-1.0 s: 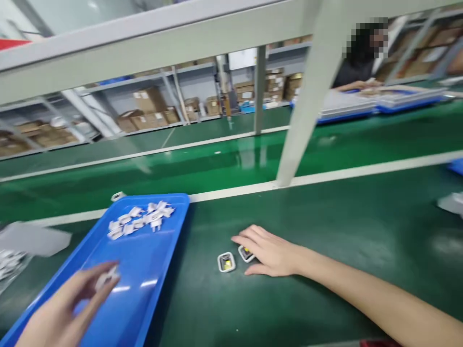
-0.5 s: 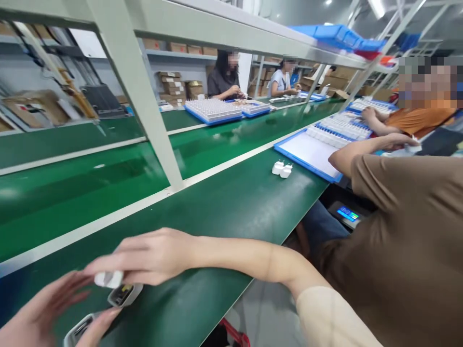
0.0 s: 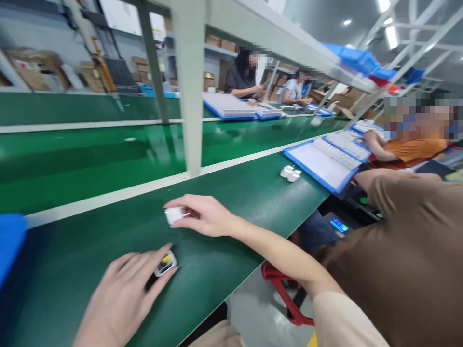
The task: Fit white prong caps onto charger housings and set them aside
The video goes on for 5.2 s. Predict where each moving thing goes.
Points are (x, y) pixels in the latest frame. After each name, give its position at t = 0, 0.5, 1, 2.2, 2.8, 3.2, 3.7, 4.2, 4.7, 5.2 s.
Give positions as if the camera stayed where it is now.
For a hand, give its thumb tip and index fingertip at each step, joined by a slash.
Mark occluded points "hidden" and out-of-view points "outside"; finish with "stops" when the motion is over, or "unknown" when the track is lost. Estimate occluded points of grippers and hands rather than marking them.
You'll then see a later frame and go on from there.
white charger housing: (175, 255) (187, 254) (190, 253) (199, 232) (241, 189) stops
white charger housing: (109, 292) (109, 292) (109, 292) (109, 292) (109, 292) (137, 249) (136, 261) (136, 261) (128, 295) (140, 297)
white charger housing: hidden hidden hidden hidden hidden (43, 188) (129, 178) stops
white prong cap: (174, 215) (192, 250) (184, 257) (203, 229) (244, 185) stops
white prong cap: hidden hidden hidden hidden hidden hidden outside (147, 243) (158, 253) (170, 275)
right hand: (169, 226)/(164, 208) (178, 263)/(176, 259) (165, 270)/(164, 272) (195, 233)/(195, 238) (127, 310)/(111, 277) (143, 253)/(122, 251) (138, 265)/(122, 243) (141, 249)/(134, 255) (141, 250)/(133, 243) (126, 284)/(99, 288)

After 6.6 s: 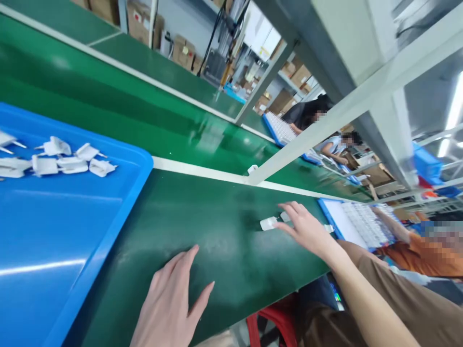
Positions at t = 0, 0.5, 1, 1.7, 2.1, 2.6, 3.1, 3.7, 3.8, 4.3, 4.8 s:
white charger housing: (252, 170) (236, 196) (212, 237) (206, 234) (200, 256) (205, 270) (203, 275) (207, 277) (207, 278) (210, 281) (211, 280)
white prong cap: hidden hidden outside (240, 249) (246, 246) (239, 254) (211, 273) stops
left hand: (204, 277)/(196, 247) (195, 276)/(197, 254) outside (227, 266)/(221, 234) (202, 261)/(200, 242) (202, 272)/(207, 258) (201, 274)/(203, 262) (198, 273)/(203, 263) stops
right hand: (273, 212)/(275, 206) (256, 161)/(259, 160) (209, 251)/(205, 232) (242, 257)/(239, 243) (253, 256)/(241, 239) (238, 255)/(231, 241) (213, 268)/(204, 270) (215, 267)/(202, 272) (215, 267)/(201, 271) (212, 264)/(200, 271) (213, 272)/(197, 278)

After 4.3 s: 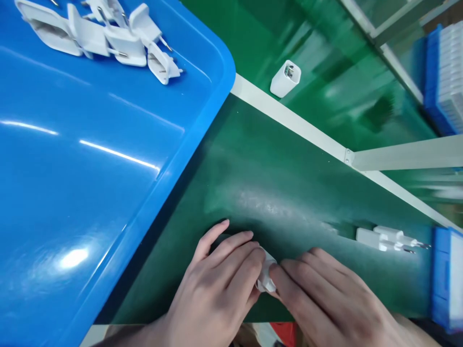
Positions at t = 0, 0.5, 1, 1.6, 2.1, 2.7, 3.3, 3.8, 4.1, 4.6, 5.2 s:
white charger housing: (262, 272) (260, 266) (357, 236) (359, 241) stops
white charger housing: (285, 78) (285, 78) (285, 78) (285, 78) (285, 78) (285, 78) (285, 78) (285, 78) (303, 236) (247, 240) (238, 241)
white prong cap: (269, 274) (266, 264) (379, 242) hidden hidden hidden (376, 246) stops
white prong cap: hidden hidden hidden hidden outside outside (271, 231) (311, 211) (301, 197) (288, 180) (265, 244)
left hand: (257, 269)/(267, 258) (256, 269)/(270, 265) (268, 278)/(270, 247) outside outside (29, 139)/(40, 104) (299, 276)/(291, 231) (271, 249)/(279, 239) (290, 248)/(294, 237) (250, 249)/(262, 235) (231, 254)/(238, 237)
right hand: (306, 309)/(265, 275) (285, 291)/(257, 277) (414, 256)/(404, 237) unknown

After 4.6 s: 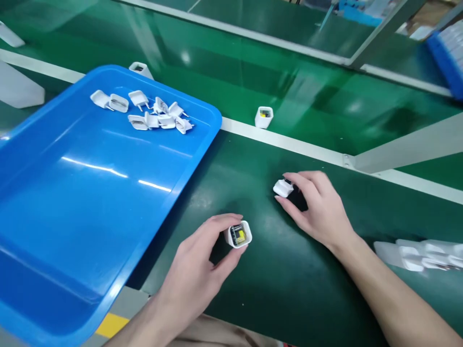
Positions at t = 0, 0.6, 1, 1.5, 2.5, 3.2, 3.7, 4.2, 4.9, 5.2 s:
white charger housing: (239, 234) (231, 240) (239, 242) (241, 236) (247, 241) (392, 230) hidden hidden hidden hidden
white charger housing: (264, 117) (264, 117) (264, 117) (264, 117) (264, 117) (344, 182) (396, 225) (227, 239) (230, 235) (236, 240)
white charger housing: (140, 70) (140, 70) (140, 70) (140, 70) (140, 70) (140, 70) (140, 70) (266, 118) (228, 201) (228, 201)
white prong cap: (283, 188) (255, 239) (250, 238) (238, 243) (240, 244) (417, 234) hidden hidden hidden hidden
white prong cap: hidden (184, 125) (184, 125) (184, 125) (184, 125) (184, 125) (184, 125) (184, 125) (180, 123) (247, 200)
left hand: (241, 241)/(246, 225) (226, 246)/(228, 227) (238, 254)/(225, 240) (235, 255)/(226, 244) (228, 253)/(224, 244) (224, 253)/(224, 231) (236, 253)/(234, 223) (211, 246)/(224, 235) (213, 246)/(220, 230) (216, 248)/(224, 231)
right hand: (285, 194)/(285, 177) (231, 249)/(226, 232) (223, 275)/(218, 237) (219, 260)/(214, 254) (243, 257)/(226, 258) (397, 144)/(409, 138) (374, 216)/(376, 206) (267, 113)/(270, 104) (175, 127)/(175, 122) (212, 214)/(216, 209)

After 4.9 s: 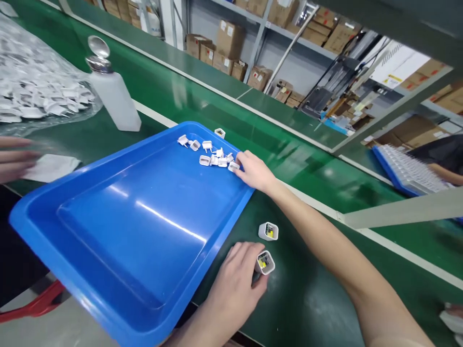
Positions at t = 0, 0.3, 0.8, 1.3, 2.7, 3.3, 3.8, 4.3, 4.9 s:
white charger housing: (265, 262) (268, 267) (269, 286) (268, 288) hidden hidden (391, 289) stops
white charger housing: (268, 231) (268, 231) (268, 231) (268, 231) (259, 251) (258, 279) (259, 289) (256, 276) (255, 283)
white prong cap: (234, 167) (292, 231) (286, 290) (275, 290) hidden hidden (410, 295) stops
white prong cap: hidden hidden hidden hidden hidden (225, 172) outside outside outside
left hand: (257, 269)/(269, 253) (259, 270)/(271, 254) (274, 296)/(269, 266) (263, 284)/(261, 288) (266, 268)/(264, 257) (263, 290)/(258, 266) (264, 284)/(257, 268) (264, 288)/(264, 276) (283, 290)/(272, 277)
right hand: (235, 169)/(236, 167) (284, 235)/(292, 232) (289, 288)/(284, 274) (282, 290)/(276, 288) (248, 187)/(252, 169) (228, 172)/(221, 167) (287, 241)/(288, 229) outside/(278, 337) outside

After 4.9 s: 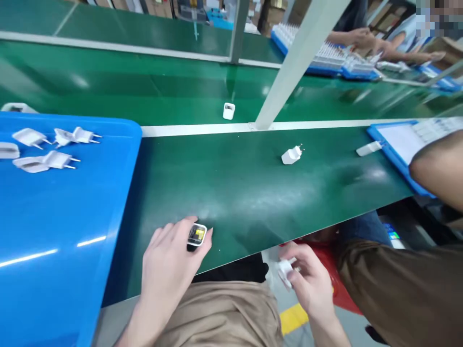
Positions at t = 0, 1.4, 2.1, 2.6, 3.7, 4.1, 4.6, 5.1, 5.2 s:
white charger housing: (196, 234) (240, 238) (288, 160) stops
white charger housing: (229, 111) (229, 111) (257, 124) (281, 135) (196, 223) (185, 229) (193, 232) (197, 236) (200, 233)
white prong cap: (285, 271) (218, 232) (293, 156) stops
white prong cap: (58, 160) (58, 160) (58, 160) (58, 160) (58, 160) (55, 147) (194, 237) (186, 234) (191, 238)
left hand: (206, 227)/(195, 223) (204, 229)/(202, 234) (203, 232)/(202, 221) (214, 225)/(197, 204) (184, 225)/(173, 210) (178, 236)/(173, 230) (189, 239)/(182, 226) (191, 238)/(186, 246) (193, 239)/(187, 242)
right hand: (279, 265)/(281, 264) (210, 229)/(197, 236) (287, 102)/(295, 102) (269, 141)/(272, 135) (78, 159)/(95, 149) (64, 157)/(51, 150) (190, 248)/(177, 233) (178, 246)/(178, 226) (180, 247)/(183, 231)

